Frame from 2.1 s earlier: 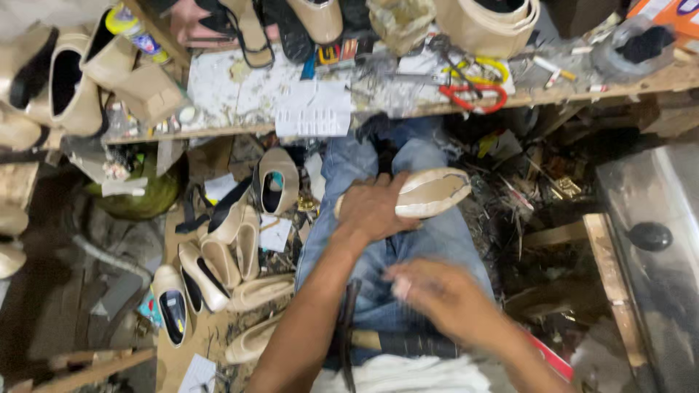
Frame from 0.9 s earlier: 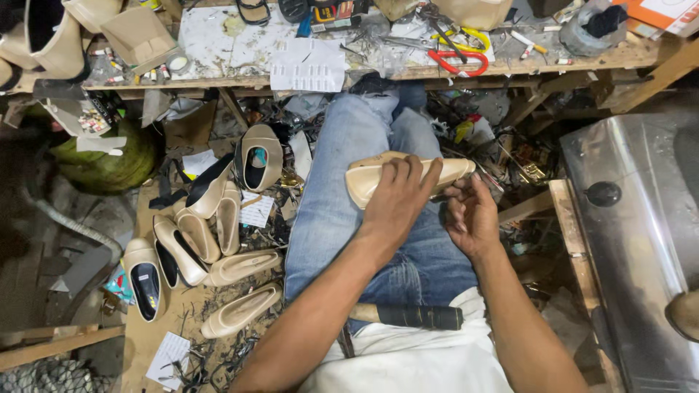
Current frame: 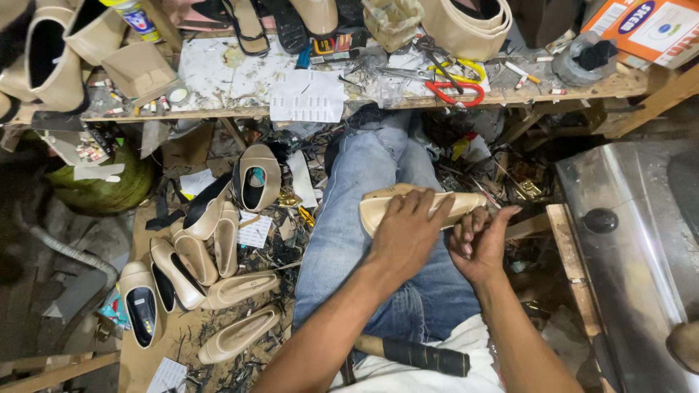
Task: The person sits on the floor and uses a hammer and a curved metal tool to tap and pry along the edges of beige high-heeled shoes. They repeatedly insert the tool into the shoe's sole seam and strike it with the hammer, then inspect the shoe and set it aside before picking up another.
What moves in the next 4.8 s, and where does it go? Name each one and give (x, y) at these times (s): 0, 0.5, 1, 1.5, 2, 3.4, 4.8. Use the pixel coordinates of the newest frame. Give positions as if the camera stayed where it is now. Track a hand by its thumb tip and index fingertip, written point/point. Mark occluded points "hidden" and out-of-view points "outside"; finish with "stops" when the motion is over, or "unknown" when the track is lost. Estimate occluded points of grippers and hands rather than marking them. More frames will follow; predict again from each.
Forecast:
beige shoe on a last: (422, 210) (435, 203) (437, 201) (431, 204) (428, 202) (463, 177) (356, 161)
left hand: (429, 234)/(448, 192) (458, 222)/(456, 177) (443, 223)/(454, 185) (434, 220)/(440, 184) (454, 219)/(446, 178) (455, 194)/(462, 159) (336, 73)/(359, 95)
right hand: (520, 206)/(480, 230) (478, 216)/(435, 226) (453, 211)/(435, 220) (446, 226)/(429, 228) (466, 218)/(435, 212) (451, 248)/(455, 221) (416, 101)/(423, 81)

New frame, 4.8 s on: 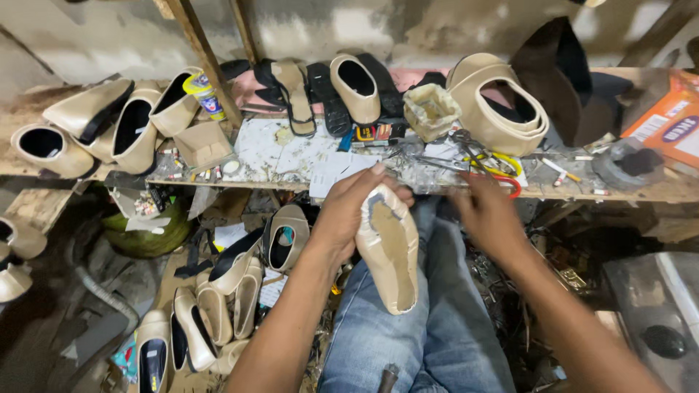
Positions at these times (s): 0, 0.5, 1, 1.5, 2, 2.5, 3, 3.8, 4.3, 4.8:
beige shoe on a last: (388, 249) (397, 245) (409, 246) (425, 252) (393, 238) (392, 238) (450, 237) (434, 306) (431, 291) (428, 294)
dark metal pincers: (472, 151) (467, 150) (501, 167) (475, 250) (412, 245) (475, 157) (485, 162) stops
left hand: (376, 166)/(396, 186) (379, 181)/(412, 182) (425, 212)/(426, 184) (453, 250)/(443, 194) (395, 218)/(389, 182) (404, 246)/(388, 207) (440, 272)/(421, 218) (392, 296)/(394, 276) (284, 345)/(290, 345) (327, 312)/(330, 311)
right hand: (451, 192)/(459, 173) (474, 154)/(483, 140) (493, 184)/(492, 167) (469, 262)/(461, 279) (419, 260)/(418, 248) (476, 166)/(488, 138) (488, 195)/(476, 200) (479, 282)/(477, 266) (432, 269)/(418, 272) (432, 273)/(428, 275)

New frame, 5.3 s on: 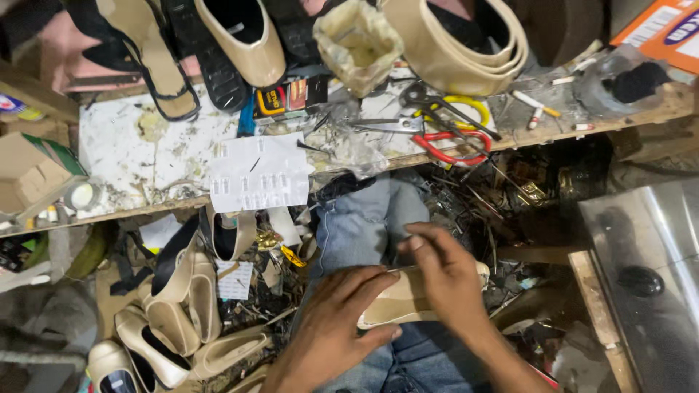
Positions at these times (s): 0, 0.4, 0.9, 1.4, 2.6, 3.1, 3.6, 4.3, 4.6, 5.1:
beige shoe on a last: (415, 295) (423, 295) (422, 300) (420, 298) (431, 288) (427, 287) (434, 287) (415, 283) (412, 285) (420, 283)
tan sole filler strip: hidden hidden hidden hidden hidden hidden hidden (413, 287) (398, 288) (419, 284)
left hand: (393, 337)/(392, 278) (430, 318)/(448, 275) (373, 335)/(384, 288) (395, 329)/(408, 295) (388, 322)/(397, 298) (386, 323)/(398, 300) (397, 321)/(380, 256) (383, 296)/(364, 259) (381, 287)/(365, 261) (389, 283)/(370, 252)
right hand: (415, 243)/(407, 231) (518, 268)/(511, 254) (475, 259)/(467, 246) (475, 263)/(471, 250) unknown

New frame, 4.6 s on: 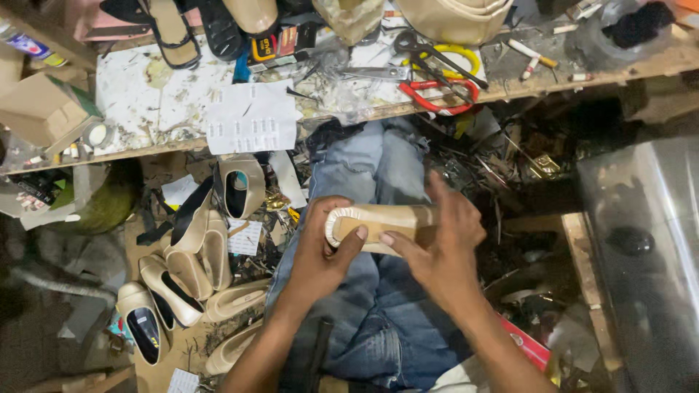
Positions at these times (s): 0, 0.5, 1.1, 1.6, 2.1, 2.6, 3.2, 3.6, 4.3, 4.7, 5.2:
beige shoe on a last: (391, 229) (404, 230) (400, 228) (415, 199) (245, 212) (154, 109) hidden hidden hidden (143, 100) (143, 100)
tan sole filler strip: (377, 231) (399, 230) (388, 227) hidden hidden hidden hidden hidden hidden hidden hidden
left hand: (361, 229)/(348, 205) (368, 226)/(352, 196) (356, 210)/(352, 191) (324, 186)/(339, 176) (303, 262)/(259, 188) (180, 117)/(154, 99) (392, 177)/(391, 132) (403, 202)/(410, 174) (416, 223)/(423, 194) (421, 229)/(426, 200) (429, 232)/(434, 205)
right hand: (392, 238)/(438, 182) (462, 233)/(496, 196) (411, 172)/(420, 141) (412, 253)/(431, 217) (328, 262)/(321, 203) (563, 316)/(580, 279) outside outside outside outside outside

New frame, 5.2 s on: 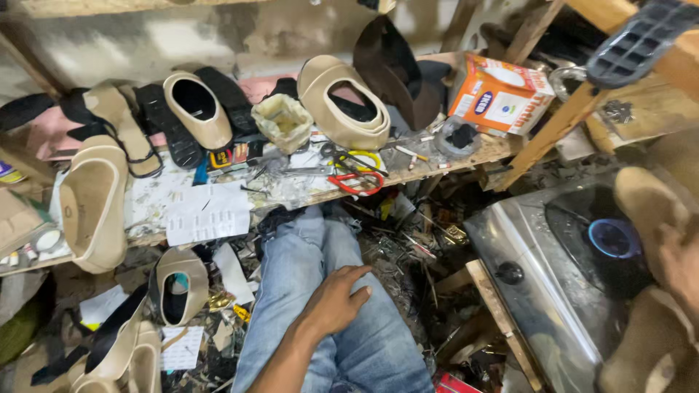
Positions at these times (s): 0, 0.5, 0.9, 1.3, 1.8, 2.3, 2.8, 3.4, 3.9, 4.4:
wooden shoe last: (655, 218) (324, 274) (332, 309) (312, 320) (321, 316) (328, 318) stops
loose beige shoe upper: hidden hidden hidden hidden (344, 102) (344, 96) (367, 69) (404, 85) (446, 136) (455, 130)
stack of beige shoe uppers: (343, 103) (343, 103) (343, 103) (343, 103) (343, 103) (343, 103) (343, 103) (343, 103) (359, 108) (354, 101)
left hand: (369, 290)/(370, 268) (322, 275)/(311, 255) (289, 319)/(294, 287) (293, 321)/(303, 308) (260, 341)/(264, 317) (253, 334)/(258, 317) (247, 311)/(255, 297) (344, 135)/(353, 144) (344, 104)/(353, 105) (350, 98)/(340, 107)
right hand: (645, 220)/(643, 226) (394, 283)/(380, 258) (362, 254)/(357, 237) (401, 263)/(401, 254) (370, 147)/(378, 137) (383, 148)/(382, 136) (398, 141)/(403, 130) (402, 149)/(412, 154) (430, 201)/(447, 205) (438, 234)/(454, 236)

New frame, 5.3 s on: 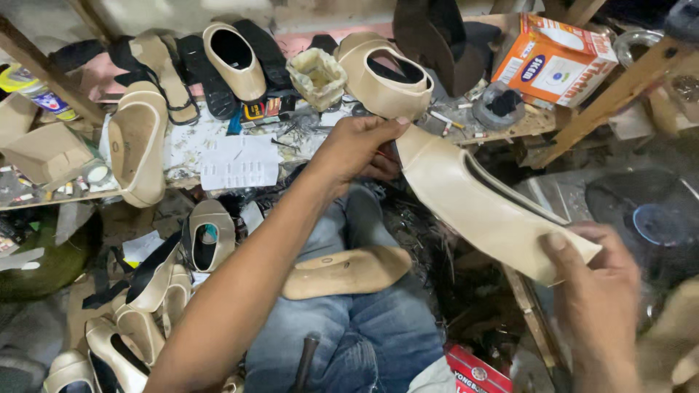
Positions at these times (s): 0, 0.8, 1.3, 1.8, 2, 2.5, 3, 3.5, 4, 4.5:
loose beige shoe upper: (491, 205) outside outside outside outside (582, 203) (379, 279) (366, 228) (350, 264) (348, 266)
left hand: (403, 121)/(401, 144) (310, 192)/(318, 194) (288, 197)/(298, 198) (280, 202)/(289, 202) (280, 203)/(290, 202) (313, 205)/(325, 196) (354, 258)/(376, 218) (285, 250)/(288, 217) (275, 271)/(273, 257) (289, 280)/(272, 261)
right hand: (555, 240)/(562, 235) outside outside outside outside (618, 285)/(636, 273) (462, 215)/(453, 183) (441, 202)/(429, 197) (405, 247)/(402, 243) (406, 249)/(400, 247)

